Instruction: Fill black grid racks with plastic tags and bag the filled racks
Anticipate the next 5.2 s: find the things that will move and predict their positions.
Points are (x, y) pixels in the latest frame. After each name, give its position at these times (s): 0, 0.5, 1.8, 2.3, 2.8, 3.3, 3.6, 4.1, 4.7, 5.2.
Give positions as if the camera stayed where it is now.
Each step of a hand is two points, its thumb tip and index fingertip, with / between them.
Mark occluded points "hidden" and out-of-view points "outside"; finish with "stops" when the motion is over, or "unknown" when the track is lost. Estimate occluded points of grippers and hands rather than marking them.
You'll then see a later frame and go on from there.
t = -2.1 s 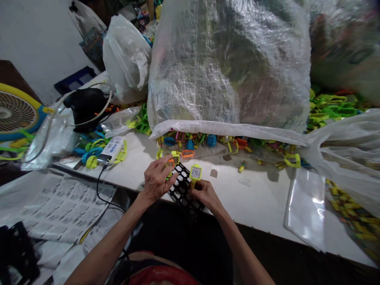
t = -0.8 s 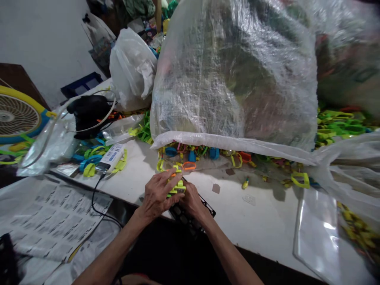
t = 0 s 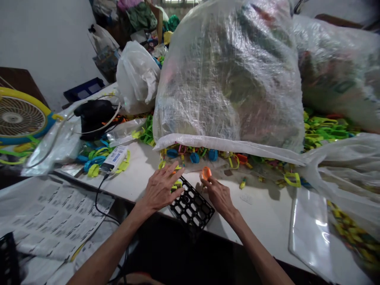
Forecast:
black grid rack: (189, 203) (190, 202) (182, 205) (180, 203) (185, 203) (182, 204) (175, 206) (180, 201) (176, 207) (178, 215)
orange plastic tag: (206, 173) (214, 172) (175, 183) (175, 182) (178, 182) (181, 180) (171, 192) (181, 190) (181, 192) (181, 194)
blue plastic tag: (195, 158) (195, 158) (195, 158) (199, 167) (192, 170) (185, 174) (180, 187) (188, 182) (186, 190) (197, 176)
pink plastic tag: hidden hidden hidden hidden hidden hidden (183, 150) (202, 162) stops
left hand: (182, 186)/(183, 170) (181, 184)/(182, 174) (175, 185)/(178, 176) (176, 183)/(178, 174) (177, 183)/(180, 175) (177, 185)/(181, 174) (163, 200)/(169, 189) (171, 202)/(177, 190) (174, 200)/(181, 189) (174, 200)/(181, 190)
right hand: (211, 186)/(203, 181) (204, 182)/(206, 183) (195, 163)/(189, 163) (198, 175)/(198, 176) unknown

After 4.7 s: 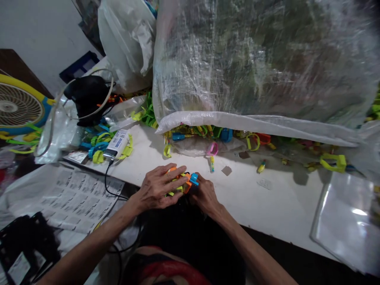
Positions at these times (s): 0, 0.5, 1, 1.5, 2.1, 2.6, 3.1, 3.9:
black grid rack: (183, 198) (186, 205) (190, 202) (188, 200) (190, 194) (181, 190) (186, 200) (182, 196)
orange plastic tag: (188, 184) (188, 185) (188, 185) (188, 182) (187, 167) (185, 171) (186, 173) (173, 173)
blue plastic tag: (194, 179) (206, 162) (203, 164) (193, 169) (186, 152) (184, 156) (184, 157) (170, 157)
pink plastic tag: (213, 149) (213, 149) (213, 149) (213, 149) (210, 170) (197, 192) (192, 168) (179, 168)
blue plastic tag: (178, 137) (178, 137) (178, 137) (178, 137) (178, 137) (178, 137) (178, 137) (194, 150)
left hand: (180, 190)/(187, 179) (180, 190)/(188, 180) (181, 191)/(191, 180) (181, 189)/(188, 179) (183, 173)/(186, 160) (181, 173)/(185, 161) (183, 176)/(187, 161) (168, 177)/(172, 168)
right hand: (192, 189)/(189, 187) (192, 175)/(192, 171) (187, 174)/(191, 174) (189, 176)/(189, 175) (199, 185)/(203, 186) (184, 194)/(186, 191) (188, 171)/(190, 173) (205, 153)/(198, 152)

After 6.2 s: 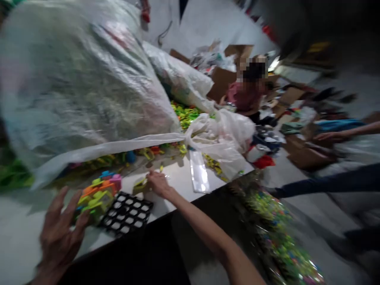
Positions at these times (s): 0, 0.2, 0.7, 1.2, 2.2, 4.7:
blue plastic tag: hidden (80, 209) (90, 208) (85, 209) (75, 212) hidden
yellow plastic tag: (140, 185) (149, 175) (132, 193) (107, 227) (99, 222) hidden
left hand: (87, 207)/(76, 193) (68, 217)/(64, 200) (94, 221)/(96, 210) unknown
right hand: (152, 181)/(150, 181) (153, 180)/(153, 179) (119, 213)/(125, 211) (107, 230)/(105, 232) (154, 170)/(151, 170) (160, 166)/(155, 156)

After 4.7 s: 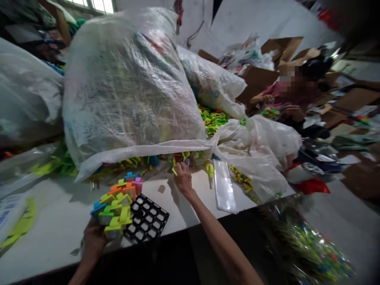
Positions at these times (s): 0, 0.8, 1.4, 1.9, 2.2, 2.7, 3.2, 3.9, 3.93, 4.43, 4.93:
black grid rack: hidden (141, 217) (139, 219) (136, 223) (142, 216) (136, 223) (142, 220) stops
blue plastic tag: hidden (131, 176) (131, 176) (131, 176) (132, 175) (124, 181) stops
pink plastic tag: hidden (139, 183) (139, 182) (139, 183) (140, 181) (133, 188) (136, 186) stops
blue plastic tag: hidden (99, 207) (100, 208) (99, 209) (100, 206) (97, 209) (94, 213) (94, 211) (94, 211) (95, 211) hidden
pink plastic tag: hidden (191, 167) (156, 192) (134, 207) (136, 202) (132, 208) hidden hidden hidden hidden (129, 205)
blue plastic tag: hidden (177, 169) (177, 169) (177, 169) (177, 169) (180, 174) (168, 187) (140, 200) (141, 200) (141, 199) (138, 197)
yellow plastic tag: hidden (179, 159) (179, 159) (179, 159) (179, 159) (179, 159) (179, 159) (179, 159) (179, 159) (194, 169) (194, 170)
right hand: (180, 173)/(176, 162) (189, 176)/(191, 181) (147, 210)/(147, 207) (134, 215)/(131, 217) (169, 188)/(168, 186) (181, 187)/(182, 190) (156, 204)/(157, 204) (161, 188)/(160, 189) (168, 182)/(168, 184) (186, 174)/(189, 177) (190, 175)/(192, 179)

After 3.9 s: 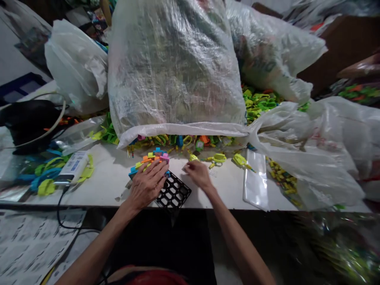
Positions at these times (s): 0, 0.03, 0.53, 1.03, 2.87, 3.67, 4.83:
black grid rack: (169, 188) (169, 189) (169, 189) (168, 189) (169, 189) (163, 190) (159, 188)
yellow plastic tag: (193, 159) (193, 159) (193, 159) (193, 159) (193, 159) (185, 166) (162, 189)
blue plastic tag: (167, 173) (168, 173) (168, 172) (166, 169) hidden hidden (161, 165)
yellow plastic tag: (219, 158) (219, 158) (223, 156) (223, 156) (174, 164) (166, 164) (164, 163)
left hand: (165, 176)/(172, 164) (165, 176)/(172, 164) (166, 175)/(170, 166) (157, 170)/(164, 157) (167, 175)/(174, 164) (163, 174)/(169, 165) (149, 181)/(155, 169)
right hand: (186, 167)/(186, 168) (194, 163)/(193, 165) (213, 159)/(215, 162) (218, 160)/(219, 164) (172, 174)/(170, 172) (190, 166)/(189, 164) (156, 198)/(156, 194)

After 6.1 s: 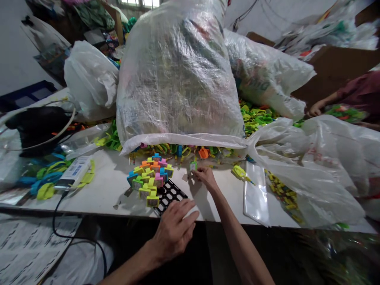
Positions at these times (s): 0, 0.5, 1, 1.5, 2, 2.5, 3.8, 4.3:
black grid rack: (166, 196) (166, 196) (161, 201) (159, 194) (139, 197) (138, 196) (137, 199) (134, 202)
blue plastic tag: (157, 158) (157, 158) (156, 158) (155, 157) (124, 158) (127, 157) (129, 157) (131, 155)
pink plastic tag: (163, 162) (163, 162) (162, 163) (162, 163) (133, 162) (134, 161) (136, 161) (138, 159)
blue plastic tag: (132, 177) (132, 177) (130, 177) (128, 176) (95, 184) (96, 182) (97, 178) (96, 175)
yellow plastic tag: (169, 169) (169, 169) (168, 169) (167, 170) (139, 167) (140, 167) (141, 167) hidden
green plastic tag: (194, 166) (177, 212) (176, 192) hidden hidden hidden hidden hidden
yellow plastic tag: hidden (185, 152) (185, 152) (185, 152) (185, 152) (171, 170) hidden hidden
blue plastic tag: hidden hidden hidden hidden (152, 165) (152, 165) (154, 170) (145, 180)
left hand: (188, 218)/(196, 207) (185, 212)/(187, 205) (156, 202)/(160, 190) (160, 198)/(163, 188) (135, 189)/(138, 184) (134, 191)/(137, 185) (136, 188)/(137, 181) (140, 185)/(145, 174)
right hand: (191, 170)/(196, 176) (192, 208)/(185, 205) (163, 202)/(165, 199) (156, 202)/(153, 199) (174, 168)/(173, 171) (165, 182)/(165, 182) (153, 180)/(154, 182) (146, 189)/(144, 187)

